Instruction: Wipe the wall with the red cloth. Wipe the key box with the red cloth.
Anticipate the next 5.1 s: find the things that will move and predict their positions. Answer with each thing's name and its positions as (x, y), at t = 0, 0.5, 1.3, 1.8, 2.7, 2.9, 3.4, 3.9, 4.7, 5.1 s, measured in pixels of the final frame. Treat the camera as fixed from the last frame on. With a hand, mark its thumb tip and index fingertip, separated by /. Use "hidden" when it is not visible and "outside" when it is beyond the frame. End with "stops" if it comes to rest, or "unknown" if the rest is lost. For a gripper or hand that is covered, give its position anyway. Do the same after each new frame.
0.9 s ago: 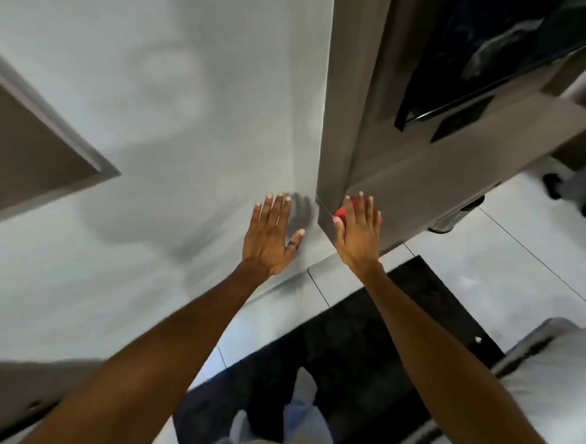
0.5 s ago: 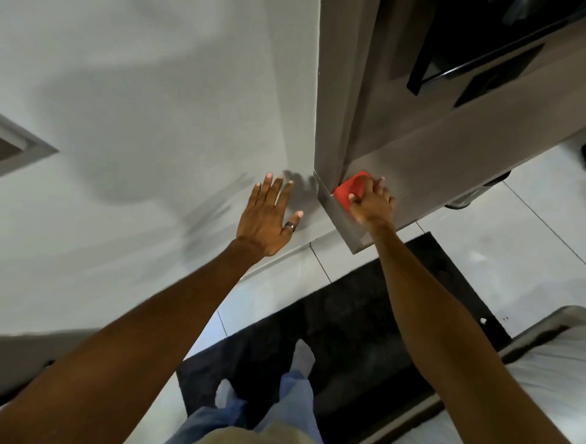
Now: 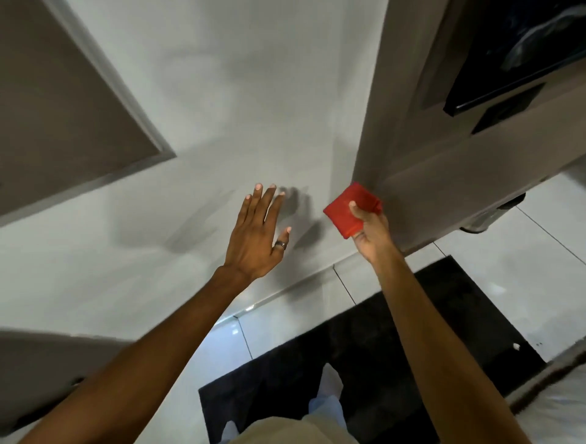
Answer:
folded red cloth: (352, 210) outside outside outside outside outside outside outside outside outside
left hand: (287, 227)/(279, 193) outside outside outside outside outside outside outside outside outside
right hand: (347, 208)/(353, 198) outside outside outside outside outside outside outside outside outside

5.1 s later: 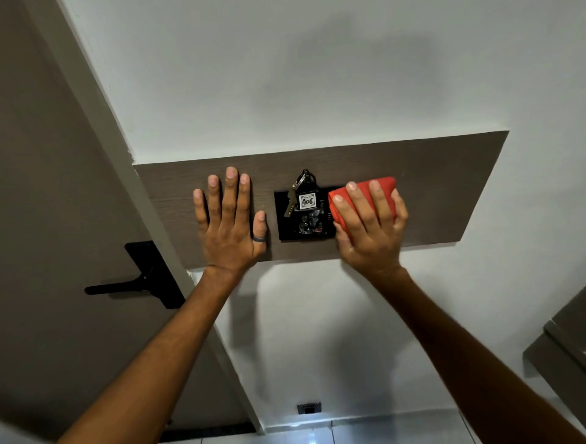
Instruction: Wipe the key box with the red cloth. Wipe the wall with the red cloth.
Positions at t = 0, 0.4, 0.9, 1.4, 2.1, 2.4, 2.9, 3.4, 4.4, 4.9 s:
folded red cloth: (363, 202) (315, 216) (309, 223) (323, 217) (336, 214) (353, 196) (356, 190) (355, 202) (516, 350) outside
left hand: (256, 209)/(237, 175) (255, 208)/(235, 174) (255, 207)/(234, 174) (254, 206)/(233, 173) (255, 206)/(234, 173) (253, 206)/(234, 172) (254, 205)/(235, 172) (254, 206)/(235, 173) (496, 320)/(487, 286) (581, 344)/(552, 319)
right hand: (342, 215)/(343, 190) (294, 232)/(298, 205) (284, 234)/(286, 208) (297, 225)/(308, 199) (308, 220)/(320, 193) (322, 201)/(328, 170) (332, 197)/(335, 168) (327, 215)/(334, 183) (552, 345)/(528, 332) outside

